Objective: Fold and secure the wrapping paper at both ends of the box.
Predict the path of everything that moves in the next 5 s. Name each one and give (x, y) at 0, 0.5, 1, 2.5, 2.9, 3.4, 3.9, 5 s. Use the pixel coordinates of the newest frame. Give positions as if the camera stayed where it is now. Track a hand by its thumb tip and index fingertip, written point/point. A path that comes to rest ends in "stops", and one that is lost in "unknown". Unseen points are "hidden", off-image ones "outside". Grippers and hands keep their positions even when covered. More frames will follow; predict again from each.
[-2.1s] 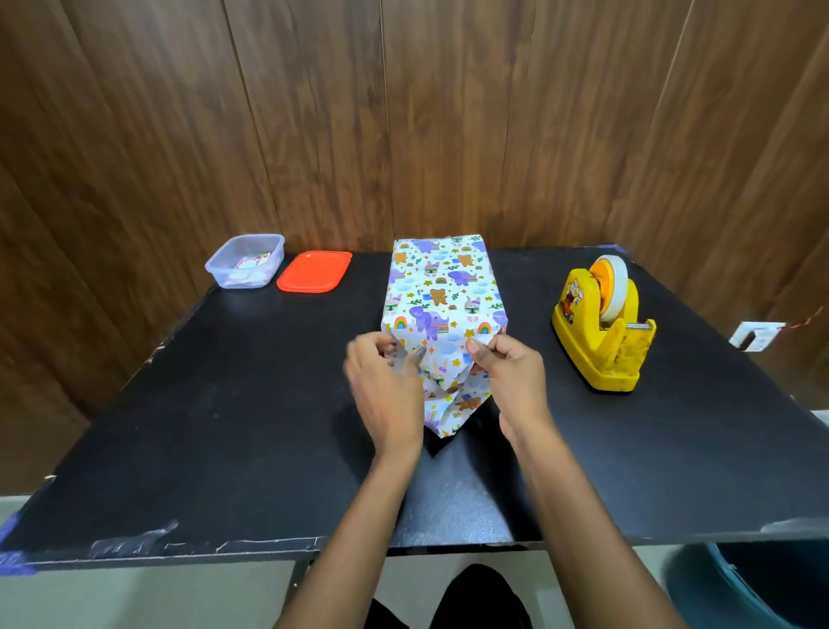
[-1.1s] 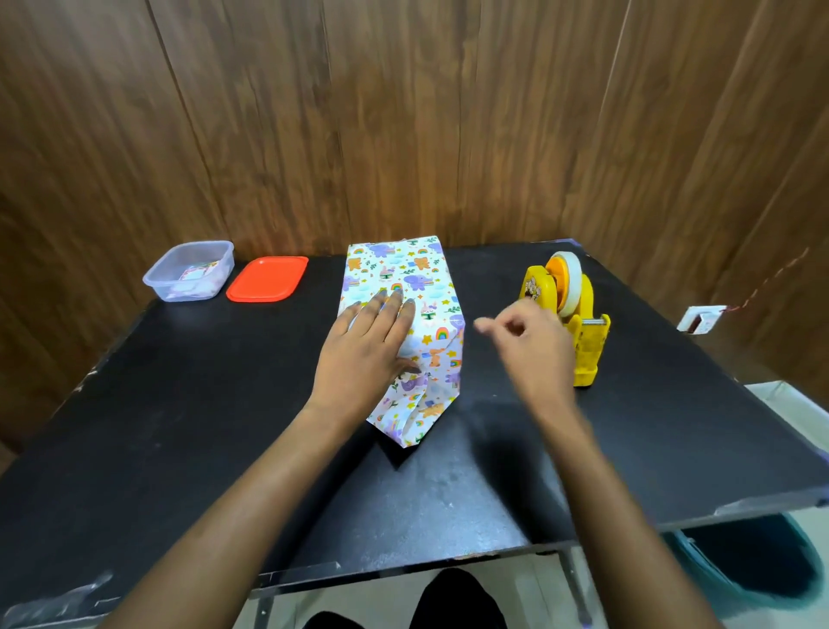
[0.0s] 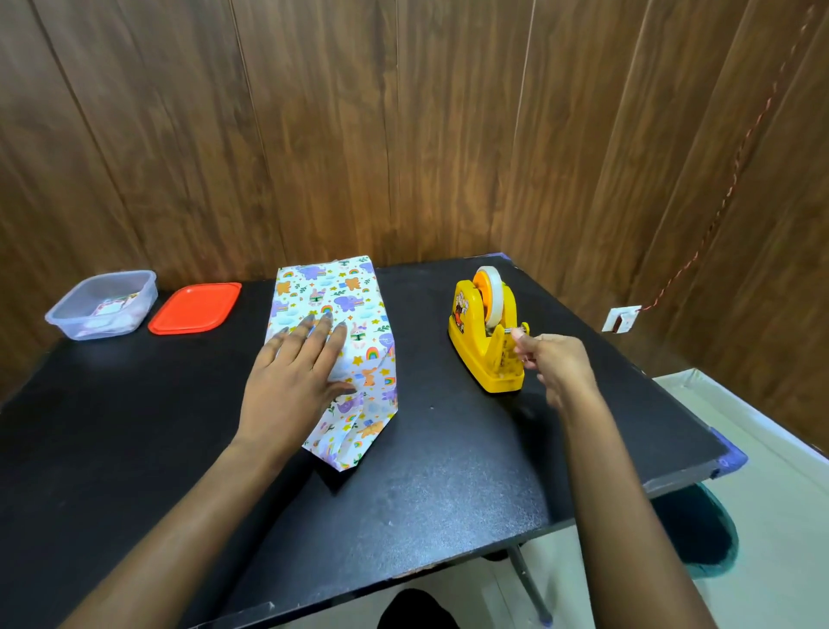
left hand: (352, 378)/(331, 327) (355, 378)/(333, 323) (344, 383)/(340, 322) (347, 372)/(336, 322) (349, 369)/(336, 327) (331, 371)/(325, 303) (314, 381)/(317, 323) (319, 387)/(312, 325)
right hand: (511, 330)/(513, 346) (515, 358)/(512, 373) (376, 362)/(379, 375) (362, 368)/(390, 376) (361, 380)/(396, 385) (491, 299)/(497, 310) (502, 303)/(519, 305) (507, 336)/(501, 342)

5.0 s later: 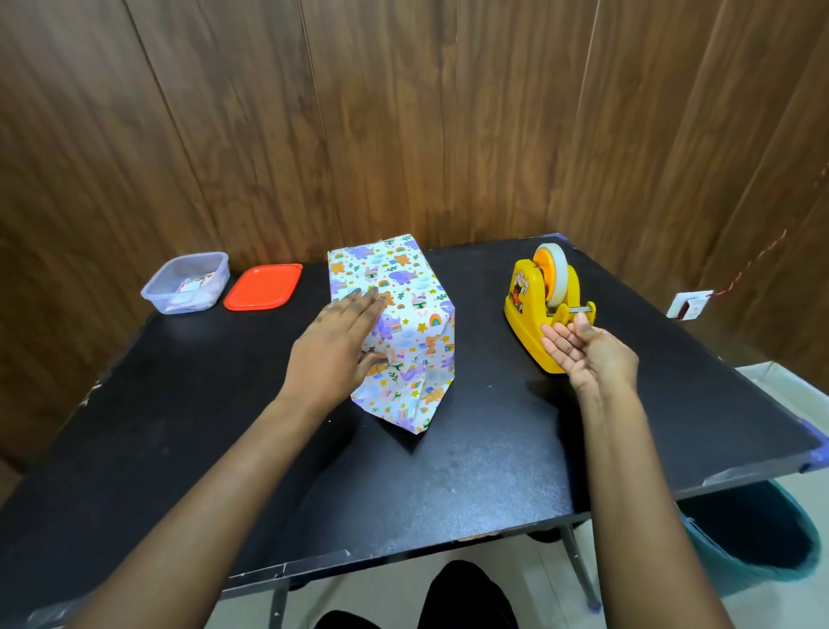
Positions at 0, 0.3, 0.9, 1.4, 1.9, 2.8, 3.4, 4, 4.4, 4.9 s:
box wrapped in patterned paper: (394, 316) (386, 312) (385, 316) (386, 312) (386, 311) (351, 297) (364, 318) (384, 303) stops
left hand: (383, 360)/(377, 300) (381, 359)/(372, 303) (382, 341)/(382, 285) (384, 348)/(373, 294) (381, 364)/(369, 315) (320, 348)/(327, 331) (317, 314)/(320, 312) (371, 310)/(380, 335) (382, 348)/(377, 355) (393, 363)/(390, 373)
right hand: (571, 314)/(565, 320) (529, 340)/(526, 340) (380, 361)/(370, 362) (380, 349)/(366, 359) (361, 370)/(348, 373) (397, 249)/(386, 285) (436, 273)/(434, 292) (405, 340)/(401, 330) (404, 332)/(396, 326) (403, 368)/(396, 363)

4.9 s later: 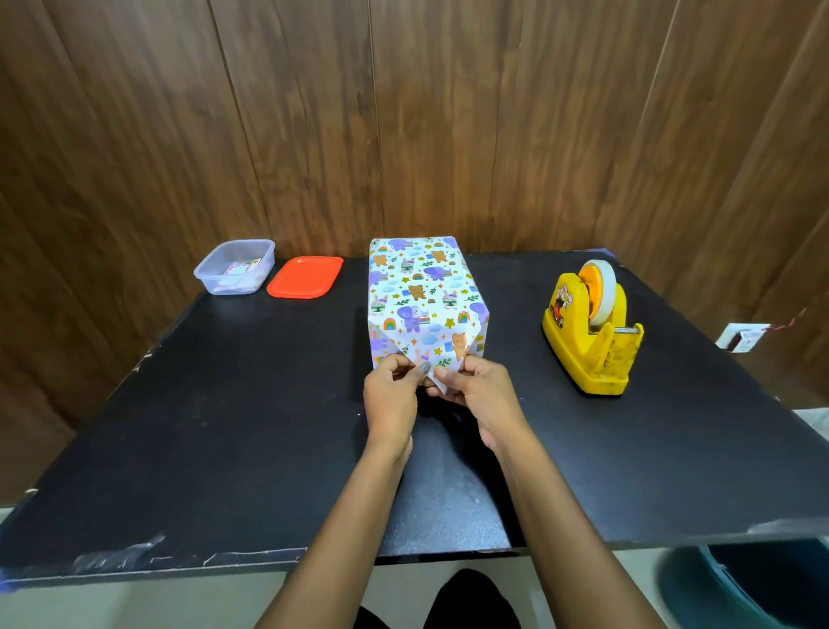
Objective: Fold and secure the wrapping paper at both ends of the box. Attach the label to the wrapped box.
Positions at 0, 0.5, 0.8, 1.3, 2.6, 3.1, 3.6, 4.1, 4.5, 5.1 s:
left hand: (427, 365)/(423, 375) (414, 357)/(413, 372) (441, 350)/(405, 285) (424, 361)/(413, 295) stops
right hand: (436, 371)/(430, 366) (458, 328)/(453, 354) (454, 327)/(463, 356) (443, 346)/(460, 357) (620, 326)/(610, 340) (624, 327)/(611, 342) (623, 335)/(610, 342) (524, 341)/(515, 343) (459, 379)/(456, 349) (446, 370)/(447, 377)

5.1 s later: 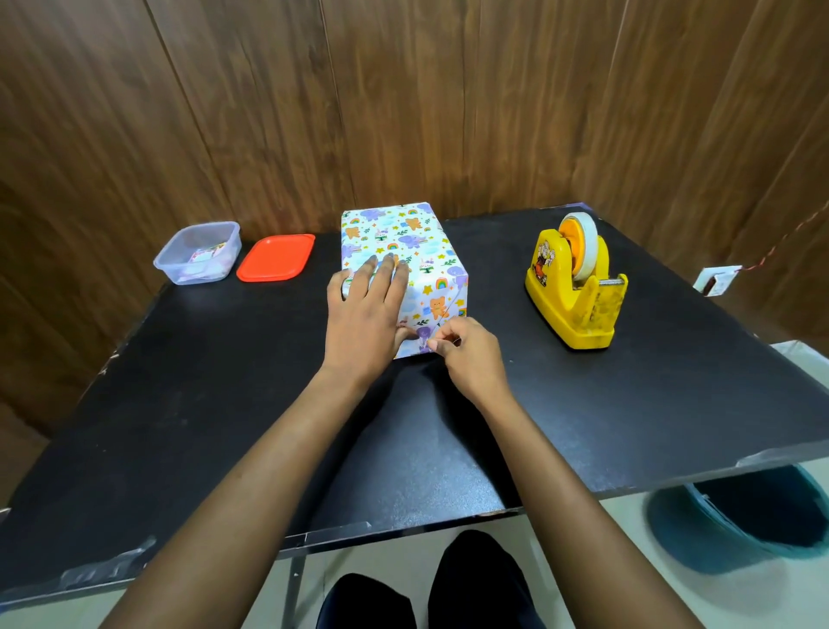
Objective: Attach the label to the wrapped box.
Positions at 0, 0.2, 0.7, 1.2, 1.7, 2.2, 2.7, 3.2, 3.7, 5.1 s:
left hand: (410, 336)/(390, 268) (408, 330)/(389, 266) (420, 329)/(390, 268) (419, 312)/(388, 272) (417, 308)/(389, 274) (417, 305)/(390, 270) (422, 304)/(389, 271) (428, 304)/(395, 275) (403, 292)/(397, 276) (380, 287)/(382, 257)
right hand: (432, 340)/(433, 347) (425, 333)/(426, 341) (426, 340)/(463, 329) (603, 248)/(622, 255) (617, 286)/(607, 296) (610, 281)/(600, 303) (443, 311)/(454, 334) (443, 306)/(482, 328) (457, 319)/(464, 332) (598, 253)/(615, 262)

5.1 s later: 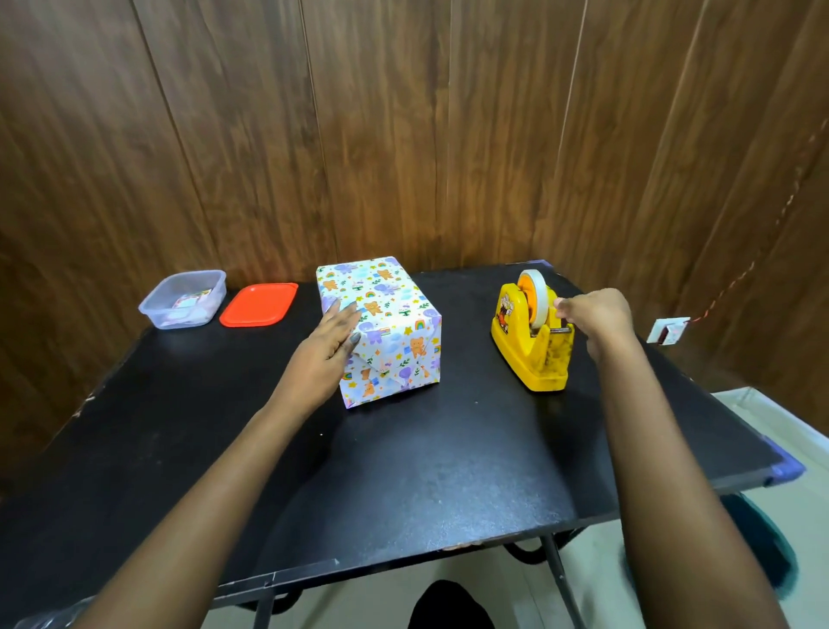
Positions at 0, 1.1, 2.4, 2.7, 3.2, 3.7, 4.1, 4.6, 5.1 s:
clear plastic container: (184, 298) (184, 298) (184, 298) (184, 298) (184, 298) (184, 298) (184, 298) (177, 289) (170, 324)
left hand: (357, 333)/(360, 306) (368, 346)/(359, 304) (376, 354)/(360, 313) (378, 358)/(362, 320) (360, 330)/(331, 296) (349, 310)/(356, 300) (272, 294)/(283, 288) (184, 303)/(181, 288) (174, 355)/(192, 355)
right hand: (550, 305)/(565, 314) (534, 368)/(535, 363) (376, 361)/(368, 381) (360, 367)/(377, 393) (429, 317)/(435, 331) (418, 307)/(409, 319) (399, 253)/(390, 262) (250, 300)/(252, 301) (252, 345)/(245, 336)

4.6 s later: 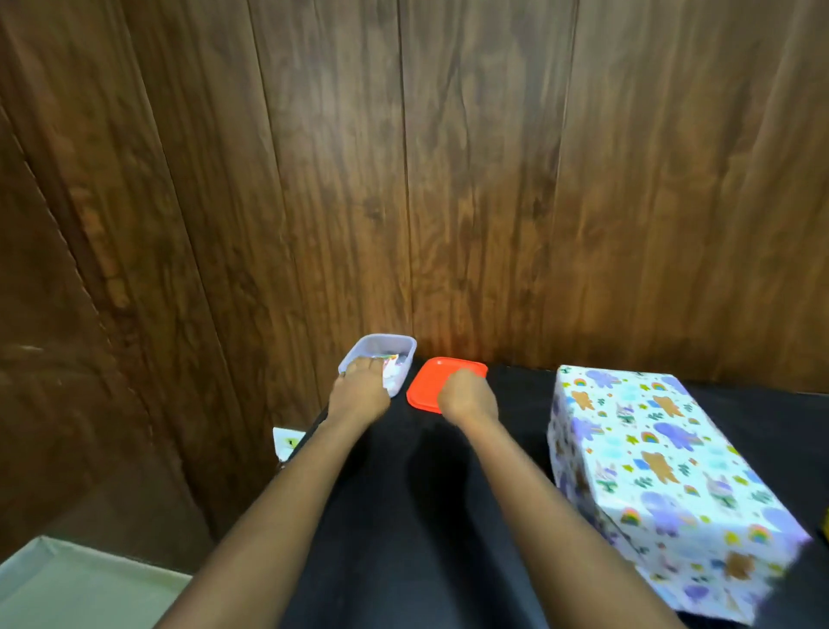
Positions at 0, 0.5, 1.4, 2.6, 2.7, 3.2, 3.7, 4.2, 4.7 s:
clear plastic container: (380, 363) (368, 402) (341, 496) (331, 551) stops
orange plastic lid: (443, 383) (445, 405) (451, 504) stops
pink-bordered label sticker: hidden (372, 398) (359, 477) (381, 447) (381, 447) (358, 429) (312, 404) (515, 566) (604, 588)
white label backing paper: hidden hidden hidden hidden hidden (363, 457) (358, 468) outside outside
left hand: (383, 379)/(380, 360) (363, 435)/(378, 437) (333, 502)/(340, 512) (368, 441)/(376, 421) (372, 437)/(374, 420) (334, 418)/(340, 436) (285, 389)/(282, 410) (507, 613)/(465, 563) outside/(552, 554)
right hand: (451, 391)/(449, 388) (440, 441)/(431, 423) (379, 472)/(373, 469) (409, 431)/(396, 432) (413, 437)/(400, 438) (396, 438)/(381, 435) (409, 441)/(383, 437) (544, 515)/(533, 577) (653, 589)/(643, 536)

